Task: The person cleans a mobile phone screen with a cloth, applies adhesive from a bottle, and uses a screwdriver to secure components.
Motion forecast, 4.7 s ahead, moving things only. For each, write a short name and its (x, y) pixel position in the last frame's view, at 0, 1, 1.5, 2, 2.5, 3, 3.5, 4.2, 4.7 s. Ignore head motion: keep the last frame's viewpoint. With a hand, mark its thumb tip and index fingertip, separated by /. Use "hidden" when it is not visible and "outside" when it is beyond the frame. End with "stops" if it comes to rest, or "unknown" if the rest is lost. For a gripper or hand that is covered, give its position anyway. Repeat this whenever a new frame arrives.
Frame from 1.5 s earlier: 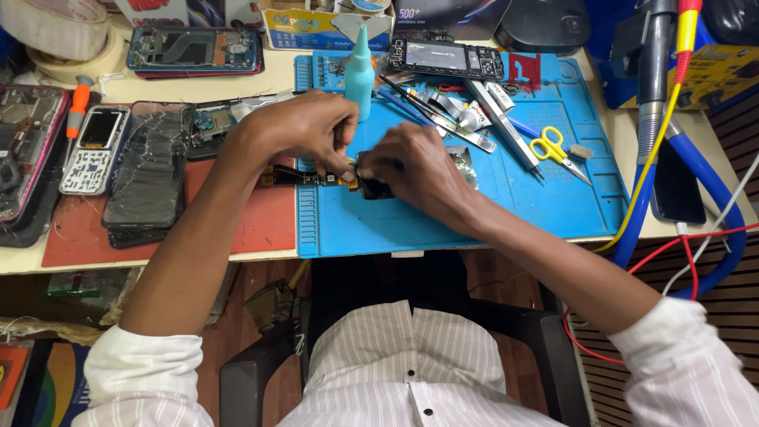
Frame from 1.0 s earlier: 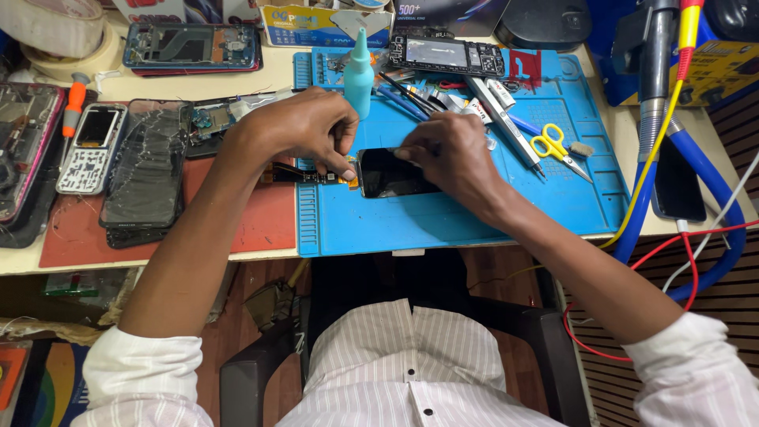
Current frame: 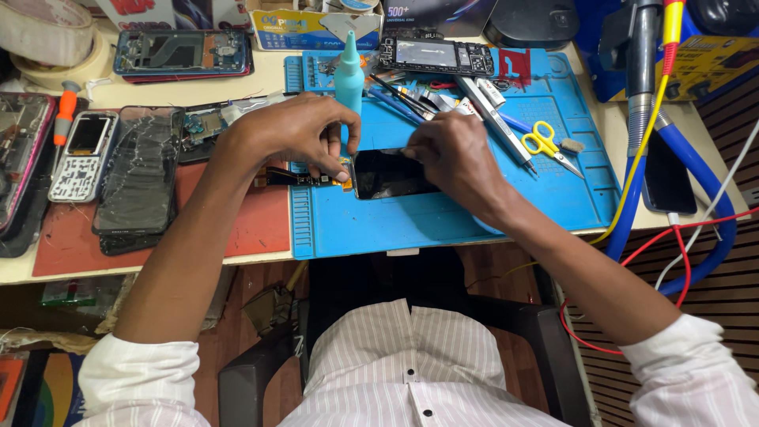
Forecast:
small white cloth: (410, 152) hidden hidden (436, 181) (468, 145) (419, 152) (437, 152) (462, 151) (390, 170)
left hand: (341, 179)/(348, 154) (346, 174)/(357, 149) (345, 173)/(357, 149) (346, 172)/(356, 149) (346, 174)/(354, 151) (345, 173)/(349, 150) (347, 172)/(341, 134) (345, 177)/(331, 147) (343, 175)/(331, 147)
right hand: (407, 152)/(406, 147) (451, 182)/(434, 178) (449, 199)/(429, 195) (436, 168)/(430, 164) (456, 138)/(460, 137) (412, 147)/(418, 146) (380, 147)/(389, 147) (450, 147)/(459, 148) (398, 162)/(395, 165)

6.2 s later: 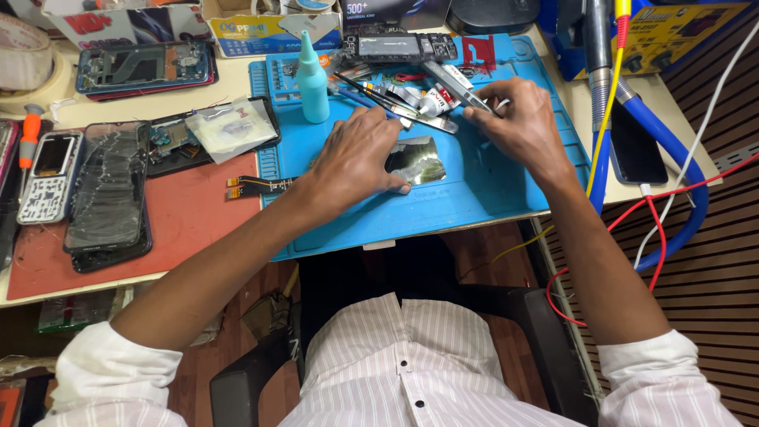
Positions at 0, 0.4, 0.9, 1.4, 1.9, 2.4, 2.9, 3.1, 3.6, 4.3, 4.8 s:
black phone display with flex cable: (389, 165) (393, 162) (409, 177) (421, 103) (389, 139) (380, 132) (375, 132) (374, 133) (373, 127) stops
gray pen-shaped electric screwdriver: (463, 93) (478, 84) (465, 100) (532, 73) (510, 49) (480, 12) (478, 11) (479, 9) (504, 8) (489, 19) (502, 23)
small white cloth: (502, 106) (507, 102) (518, 96) (518, 96) (518, 96) (518, 96) (518, 96) (518, 96) hidden hidden hidden
left hand: (406, 195)/(393, 139) (408, 185)/(410, 123) (434, 178)/(427, 99) (434, 100)/(421, 80) (410, 106)/(416, 91) (400, 100)/(404, 92) (394, 95)/(398, 90) (395, 94)/(399, 89) (393, 94)/(397, 76) (393, 89)/(390, 82) (397, 96)/(394, 85)
right hand: (464, 111)/(476, 95) (487, 108)/(473, 101) (458, 168)/(455, 151) (474, 132)/(476, 117) (485, 96)/(473, 58) (456, 37)/(461, 9) (455, 44)/(461, 20) (457, 45)/(462, 19) (473, 42)/(487, 21) (462, 57)/(473, 41) (477, 58)/(487, 40)

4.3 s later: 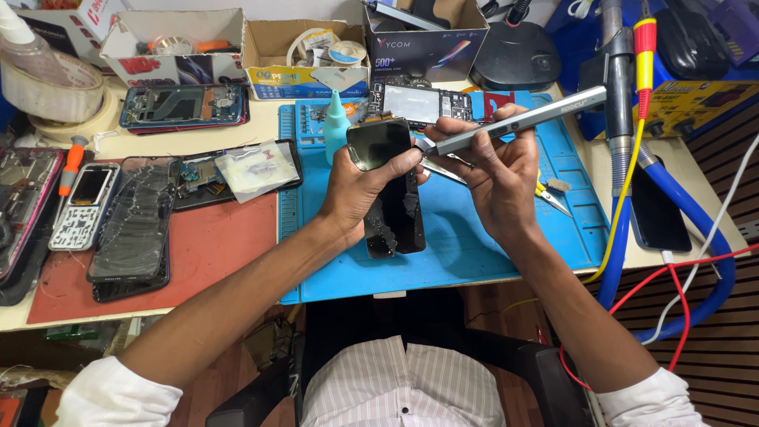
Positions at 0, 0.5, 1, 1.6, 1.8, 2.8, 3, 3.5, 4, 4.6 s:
gray pen-shaped electric screwdriver: (515, 123) (529, 125) (530, 132) (519, 133) (519, 135) (517, 137) stops
left hand: (416, 157)/(413, 148) (419, 164)/(417, 150) (417, 169)/(414, 150) (416, 169)/(415, 151) (416, 170)/(415, 152) (416, 170)/(413, 151) (415, 170)/(412, 151) (414, 171)/(411, 150) (410, 174)/(410, 150) (413, 186)/(411, 152)
right hand: (484, 132)/(495, 117) (498, 134)/(509, 116) (493, 135)/(510, 118) (487, 138)/(502, 121) (488, 138)/(502, 123) (486, 140)/(501, 123) (485, 140)/(500, 124) (481, 141)/(496, 124) stops

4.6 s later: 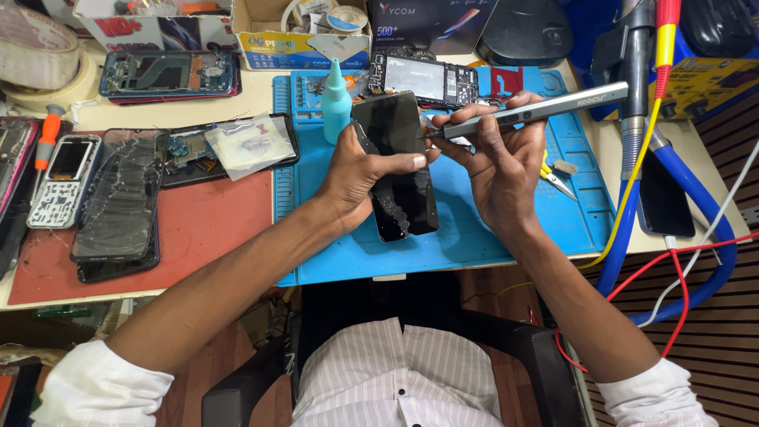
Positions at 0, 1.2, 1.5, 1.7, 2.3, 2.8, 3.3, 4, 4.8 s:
black phone display with flex cable: (396, 166) (396, 140) (390, 134) (390, 128) (394, 134) (393, 135) (391, 135) stops
left hand: (419, 165)/(418, 128) (410, 158)/(405, 120) (408, 150)/(408, 111) (406, 143)/(402, 110) (414, 158)/(401, 115) (414, 160)/(401, 116) (414, 159)/(400, 118) stops
right hand: (491, 117)/(507, 99) (493, 116)/(511, 97) (492, 118)/(509, 101) (491, 118)/(507, 101) (488, 120)/(505, 101) (485, 122)/(502, 103) (484, 123)/(502, 105) (481, 124)/(498, 105) (478, 125)/(495, 107)

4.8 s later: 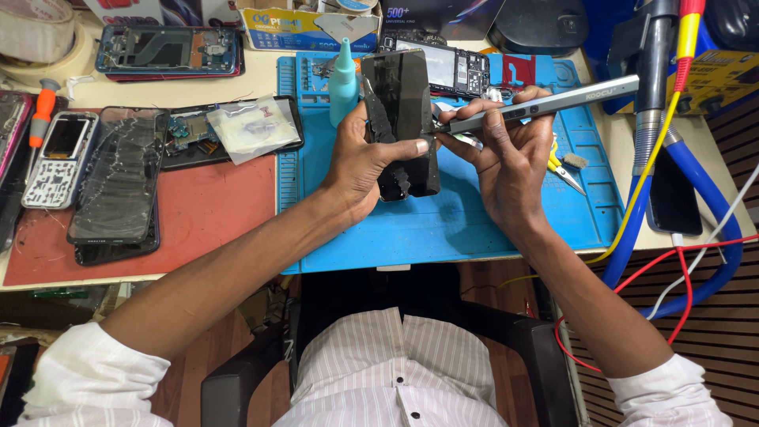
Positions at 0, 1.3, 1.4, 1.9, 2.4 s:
left hand: (425, 151)/(411, 107) (426, 150)/(413, 109) (425, 150)/(413, 109) (416, 140)/(408, 110) (413, 138)/(408, 110)

